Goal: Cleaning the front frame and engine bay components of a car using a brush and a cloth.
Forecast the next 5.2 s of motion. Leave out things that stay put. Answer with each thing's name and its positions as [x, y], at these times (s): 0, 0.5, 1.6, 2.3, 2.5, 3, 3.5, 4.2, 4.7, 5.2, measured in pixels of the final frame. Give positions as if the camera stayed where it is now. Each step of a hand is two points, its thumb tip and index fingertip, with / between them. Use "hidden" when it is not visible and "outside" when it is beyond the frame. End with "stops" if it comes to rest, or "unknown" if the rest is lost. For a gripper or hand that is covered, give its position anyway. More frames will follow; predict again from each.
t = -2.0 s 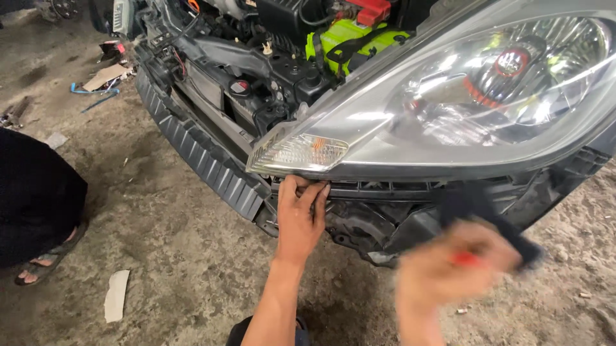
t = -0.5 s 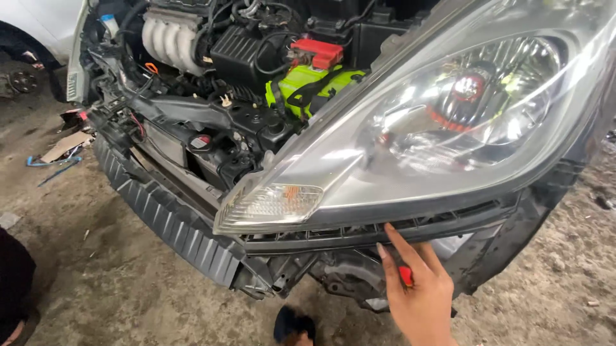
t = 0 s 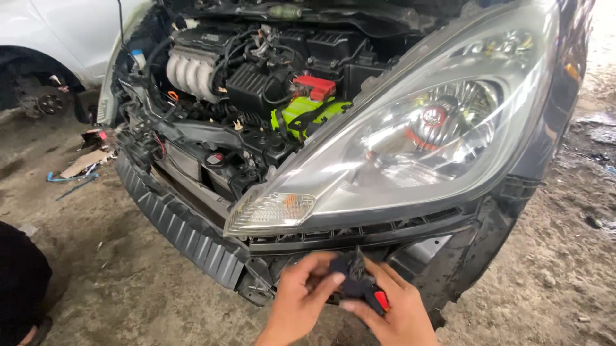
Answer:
dark navy cloth: [354, 276] [337, 242] [357, 243] [350, 246] [359, 245] [363, 239] [356, 242] [392, 290] [388, 296] [385, 282]
yellow paintbrush with red-tipped handle: [384, 303] [413, 301] [409, 317] [398, 320] [415, 320] [427, 313] [409, 315] [425, 336] outside [436, 290]
left hand: [341, 278]/[344, 266] [319, 259]/[321, 248] [328, 254]/[326, 245] [328, 255]/[326, 246] [327, 255]/[325, 245] [331, 255]/[326, 247] [330, 255]/[327, 245] [340, 264]/[339, 254] [371, 291]/[361, 286] [357, 276]/[365, 274]
right hand: [348, 295]/[356, 257] [345, 270]/[340, 237] [348, 278]/[346, 241] [340, 278]/[344, 242] [351, 276]/[348, 239] [356, 276]/[352, 242] [350, 276]/[349, 237] [405, 269]/[409, 238] [394, 278]/[412, 306] [403, 280]/[418, 298]

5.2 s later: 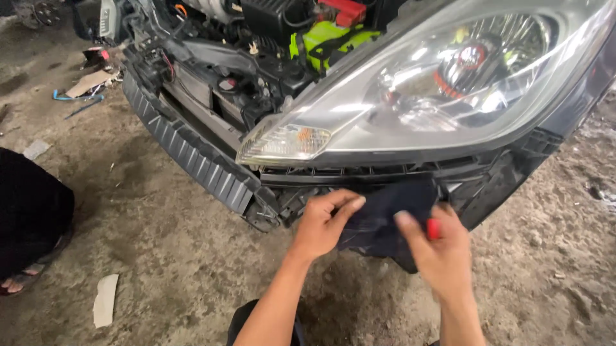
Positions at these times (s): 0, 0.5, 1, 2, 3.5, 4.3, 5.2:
dark navy cloth: [387, 219] [424, 191] [423, 189] [427, 193] [386, 235] [351, 188] [311, 185]
yellow paintbrush with red-tipped handle: [433, 231] [413, 258] [461, 256] [458, 251] [453, 249] [375, 249] [359, 231]
left hand: [362, 210]/[369, 210] [340, 182]/[349, 174] [336, 187]/[346, 181] [340, 189]/[347, 180] [371, 210]/[376, 202] [272, 173]/[284, 178] [267, 174]/[278, 180]
right hand: [404, 219]/[415, 236] [384, 202]/[400, 208] [389, 209]/[412, 200] [388, 212]/[411, 215] [417, 223]/[436, 208] [322, 217]/[334, 202] [303, 215]/[313, 202]

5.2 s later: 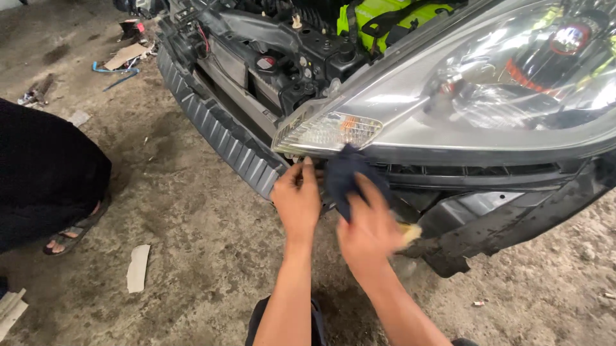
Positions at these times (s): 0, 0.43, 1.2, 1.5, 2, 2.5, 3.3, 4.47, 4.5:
dark navy cloth: [352, 177] [346, 179] [353, 176] [341, 193] [352, 178] [342, 176] [351, 173] [315, 180] [316, 180]
yellow paintbrush with red-tipped handle: [404, 234] [408, 237] [410, 228] [397, 237] [390, 220] [405, 228] [396, 229] [308, 222] [307, 222]
left hand: [302, 159]/[314, 167] [286, 163]/[290, 165] [278, 161]/[285, 165] [272, 162]/[277, 164] [302, 148]/[307, 166] [303, 162]/[308, 171] [331, 164]/[304, 192] [290, 178]/[293, 159] [292, 180]/[294, 161]
right hand: [342, 209]/[353, 195] [347, 199]/[327, 165] [351, 193]/[335, 161] [347, 217]/[344, 212] [345, 189]/[335, 169] [351, 203]/[338, 164] [340, 203]/[332, 166] [305, 212]/[309, 174] [300, 213]/[307, 174]

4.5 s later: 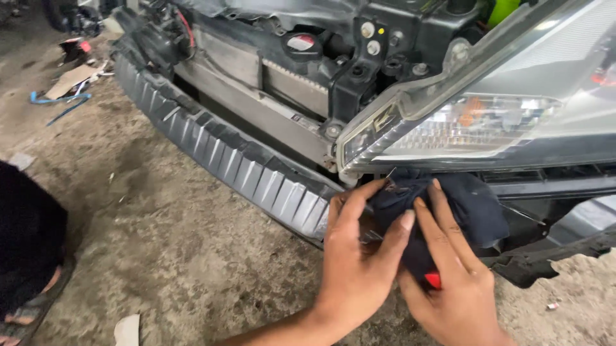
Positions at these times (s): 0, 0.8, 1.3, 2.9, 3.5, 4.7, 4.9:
dark navy cloth: [438, 211] [351, 207] [333, 191] [331, 231] [330, 222] [366, 239] [367, 239]
yellow paintbrush with red-tipped handle: [434, 281] [448, 262] [450, 260] [435, 267] [431, 273] [450, 310] [444, 310]
left hand: [404, 218]/[387, 185] [336, 198]/[330, 176] [329, 191]/[335, 168] [330, 221]/[340, 205] [332, 212]/[343, 194] [364, 254]/[368, 237] [362, 248]/[359, 241]
right hand: [406, 264]/[416, 204] [479, 258]/[458, 255] [497, 253]/[459, 260] [469, 268]/[435, 275] [452, 274]/[439, 280] [500, 304]/[511, 298] [475, 319]/[471, 313]

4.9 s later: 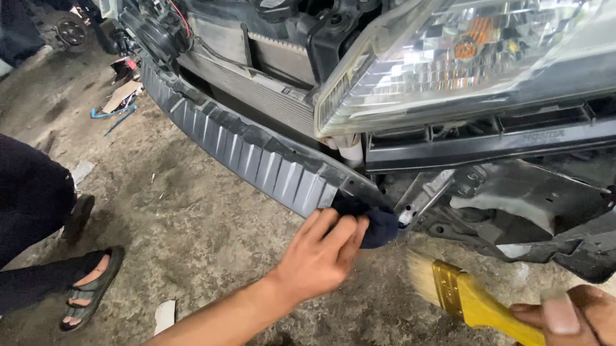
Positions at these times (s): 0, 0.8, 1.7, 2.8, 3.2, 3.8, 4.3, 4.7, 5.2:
dark navy cloth: [368, 221] [367, 229] [365, 227] [288, 187] [280, 177] [331, 174] [315, 191] [308, 187] [298, 177]
yellow paintbrush with red-tipped handle: [483, 308] [475, 295] [494, 244] [364, 240] [340, 227] [434, 232] [449, 248] [469, 245] [494, 244]
left hand: [362, 231]/[358, 223] [377, 209]/[366, 203] [361, 225]/[354, 233] [294, 157]/[269, 167] [280, 149]/[270, 149] [348, 184]/[343, 160] [334, 193]/[352, 181] [332, 192]/[353, 184] [314, 182]/[340, 172]
right hand: [524, 320]/[520, 313] [539, 272]/[514, 279] [581, 238]/[529, 245] [363, 242]/[381, 266] [347, 232]/[368, 277] [496, 300]/[469, 261] [538, 335]/[497, 281] outside/[521, 276] outside/[550, 265]

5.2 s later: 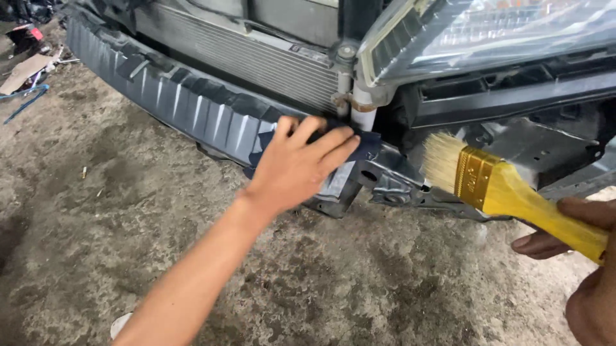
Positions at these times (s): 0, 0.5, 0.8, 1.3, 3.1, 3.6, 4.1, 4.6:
dark navy cloth: [313, 146] [261, 124] [302, 136] [293, 140] [278, 135] [259, 119] [257, 137] [231, 132]
yellow paintbrush with red-tipped handle: [512, 195] [504, 189] [456, 183] [458, 186] hidden hidden [445, 186] [299, 120]
left hand: [329, 151]/[361, 137] [282, 125]/[291, 110] [320, 143]/[347, 131] [319, 158]/[339, 134] [292, 150]/[299, 127] [267, 129]/[270, 110] [289, 143]/[292, 120] [238, 113]/[242, 104]
right hand: [599, 276]/[567, 206] [590, 217]/[556, 184] [515, 172]/[486, 185] [532, 187]/[496, 187] unknown

